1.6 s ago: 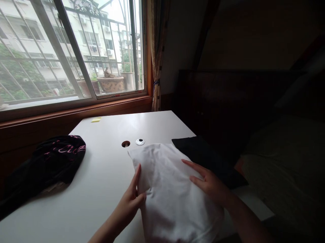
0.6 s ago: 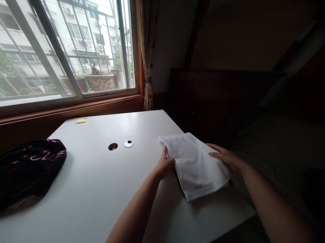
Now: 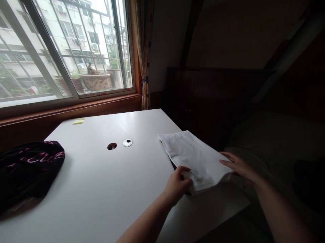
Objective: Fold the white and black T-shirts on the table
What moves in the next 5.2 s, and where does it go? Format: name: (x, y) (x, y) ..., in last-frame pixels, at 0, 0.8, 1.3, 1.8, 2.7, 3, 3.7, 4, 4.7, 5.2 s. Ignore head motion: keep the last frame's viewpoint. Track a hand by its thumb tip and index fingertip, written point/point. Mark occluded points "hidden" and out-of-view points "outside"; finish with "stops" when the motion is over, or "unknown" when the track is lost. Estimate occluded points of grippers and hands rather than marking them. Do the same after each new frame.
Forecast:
folded white T-shirt: (196, 160) (196, 163) (193, 167) stops
left hand: (191, 184)/(190, 173) (179, 182)/(181, 183) (134, 172)/(138, 172) (125, 174)/(128, 171) (125, 174)/(129, 171) (125, 175)/(129, 171) (124, 176)/(129, 171) stops
right hand: (219, 160)/(217, 154) (216, 164)/(214, 157) (164, 146)/(165, 139) (159, 148)/(159, 139) (169, 138)/(171, 135) (155, 145)/(156, 140) (181, 146)/(180, 140) (196, 143)/(196, 140) (162, 161)/(162, 149) (189, 148)/(181, 143)

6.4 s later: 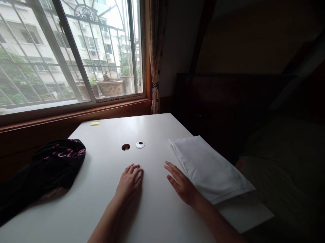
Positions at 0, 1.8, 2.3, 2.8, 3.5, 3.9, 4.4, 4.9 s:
black T-shirt with pink lettering: (51, 169) (44, 168) (79, 172) (121, 177) (131, 176) (134, 178) (132, 183) (133, 184)
left hand: (139, 177)/(144, 171) (46, 169)/(45, 172) unknown
right hand: (169, 177)/(163, 167) (159, 175)/(154, 177) (158, 177)/(153, 177) (156, 186)/(154, 168) (174, 167)/(171, 165) (188, 163)/(186, 161) (173, 166)/(166, 166) (159, 181)/(157, 169)

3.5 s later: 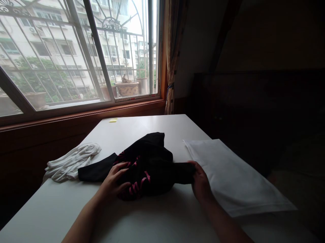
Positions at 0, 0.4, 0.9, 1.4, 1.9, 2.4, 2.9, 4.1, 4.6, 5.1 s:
black T-shirt with pink lettering: (145, 169) (148, 171) (146, 175) (146, 176) (147, 176) (150, 176) (152, 175) (114, 174) (113, 167) (150, 177)
left hand: (129, 181)/(131, 170) (120, 172)/(122, 171) (128, 182)/(132, 180) (130, 187)/(135, 186) (123, 170)/(125, 172) (124, 171)/(124, 164) (127, 174)/(128, 166) unknown
right hand: (189, 167)/(186, 165) (205, 164)/(202, 162) (188, 166)/(180, 165) (172, 180)/(170, 167) (178, 177)/(174, 167) (186, 166)/(187, 160) (205, 164)/(208, 160) (168, 159)/(162, 156) (212, 121)/(206, 119) (205, 125)/(204, 124)

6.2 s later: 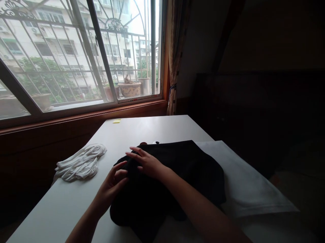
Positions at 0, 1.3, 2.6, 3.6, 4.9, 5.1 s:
black T-shirt with pink lettering: (165, 186) (180, 179) (152, 195) (147, 198) (153, 198) (155, 199)
left hand: (127, 177)/(127, 163) (153, 203)/(157, 184) (147, 175)/(148, 160) (121, 189)/(112, 196) (118, 185)/(121, 188) (120, 195)/(117, 215)
right hand: (137, 167)/(127, 156) (208, 147)/(203, 148) (162, 171)/(157, 167) (187, 178)/(187, 182) (198, 173)/(192, 177) (198, 177)/(191, 183)

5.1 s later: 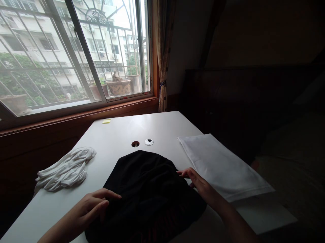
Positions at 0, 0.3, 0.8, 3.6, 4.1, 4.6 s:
black T-shirt with pink lettering: (146, 199) (147, 198) (145, 199) (128, 165) (130, 168) (134, 169)
left hand: (108, 200)/(106, 222) (110, 214)/(117, 199) (107, 200)/(105, 200) (108, 195)/(115, 188) (110, 194)/(117, 188) unknown
right hand: (189, 171)/(182, 178) (188, 187)/(181, 177) (186, 180)/(187, 181) (146, 184)/(154, 152) (131, 203)/(131, 171) (144, 173)/(140, 174)

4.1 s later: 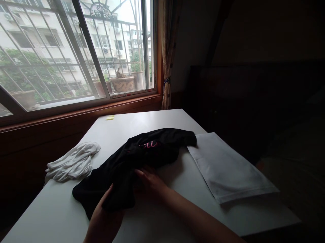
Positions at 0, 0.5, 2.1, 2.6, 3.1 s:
black T-shirt with pink lettering: (133, 163) (137, 165) (151, 178) (150, 189) (152, 191)
right hand: (134, 196)/(134, 166) (146, 168)/(143, 169) (211, 151)/(214, 149) outside/(274, 211) (187, 192)/(186, 188)

